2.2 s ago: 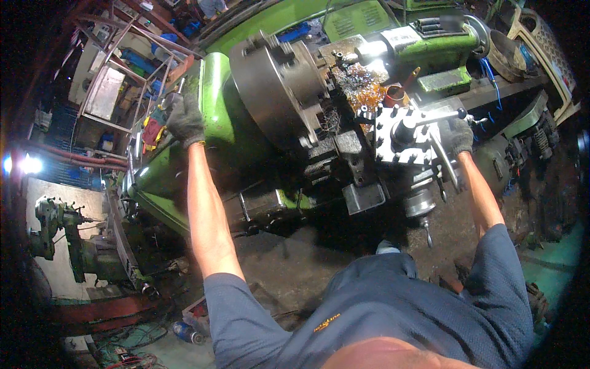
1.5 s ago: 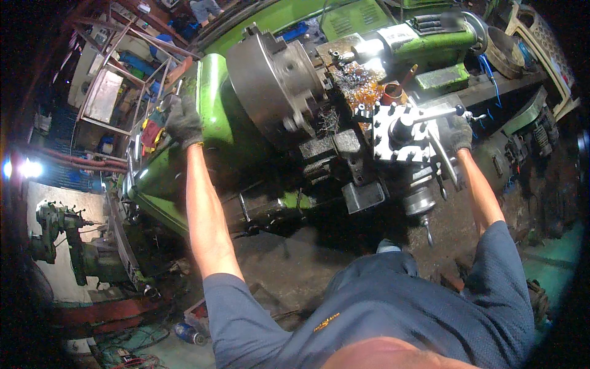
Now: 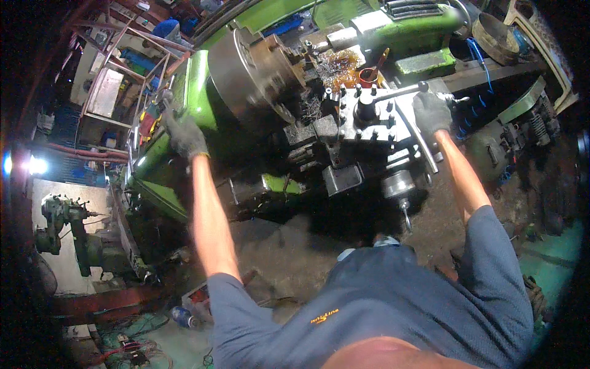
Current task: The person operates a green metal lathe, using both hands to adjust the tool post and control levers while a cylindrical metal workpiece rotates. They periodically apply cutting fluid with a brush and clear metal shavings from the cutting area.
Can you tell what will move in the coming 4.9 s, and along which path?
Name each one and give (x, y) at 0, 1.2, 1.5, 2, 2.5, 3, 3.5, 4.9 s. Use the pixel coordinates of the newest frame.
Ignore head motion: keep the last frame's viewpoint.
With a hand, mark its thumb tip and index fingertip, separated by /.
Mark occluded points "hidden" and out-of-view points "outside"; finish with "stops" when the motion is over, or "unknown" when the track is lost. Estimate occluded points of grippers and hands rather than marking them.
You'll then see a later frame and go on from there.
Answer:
left hand: (185, 112)/(174, 109) (292, 223)/(289, 221) (283, 200)/(285, 200) (287, 196)/(286, 196) stops

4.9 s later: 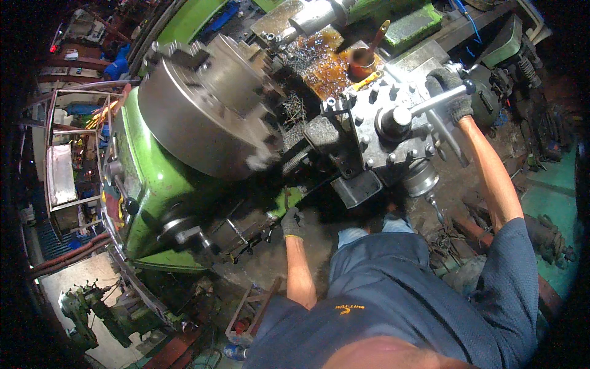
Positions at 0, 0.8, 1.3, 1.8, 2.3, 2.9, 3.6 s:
bent metal lathe control lever: (287, 200) (303, 205) stops
metal lathe gear shift lever: (117, 177) (117, 177) (117, 177) (117, 177) (120, 169) (121, 165) (118, 164)
left hand: (293, 207)/(294, 210) (321, 213)/(321, 216) (309, 217)/(303, 214) (132, 207)/(119, 208) (137, 169)/(134, 173) (127, 157)/(129, 165) (127, 154)/(126, 159)

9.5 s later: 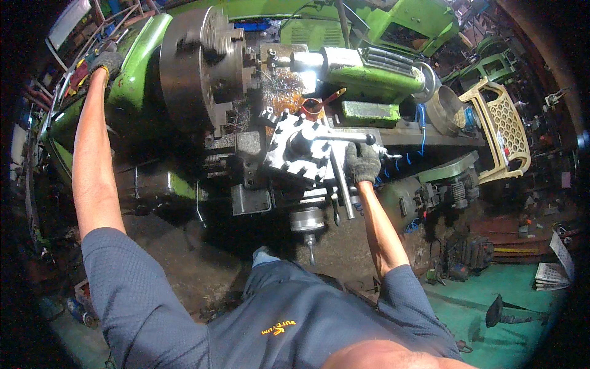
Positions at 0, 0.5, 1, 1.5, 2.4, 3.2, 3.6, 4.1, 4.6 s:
left hand: (117, 53)/(111, 58) (115, 53)/(109, 59) (114, 56)/(108, 59) (113, 57)/(106, 63) (115, 54)/(107, 62) (112, 54)/(112, 66) (110, 54)/(113, 62) stops

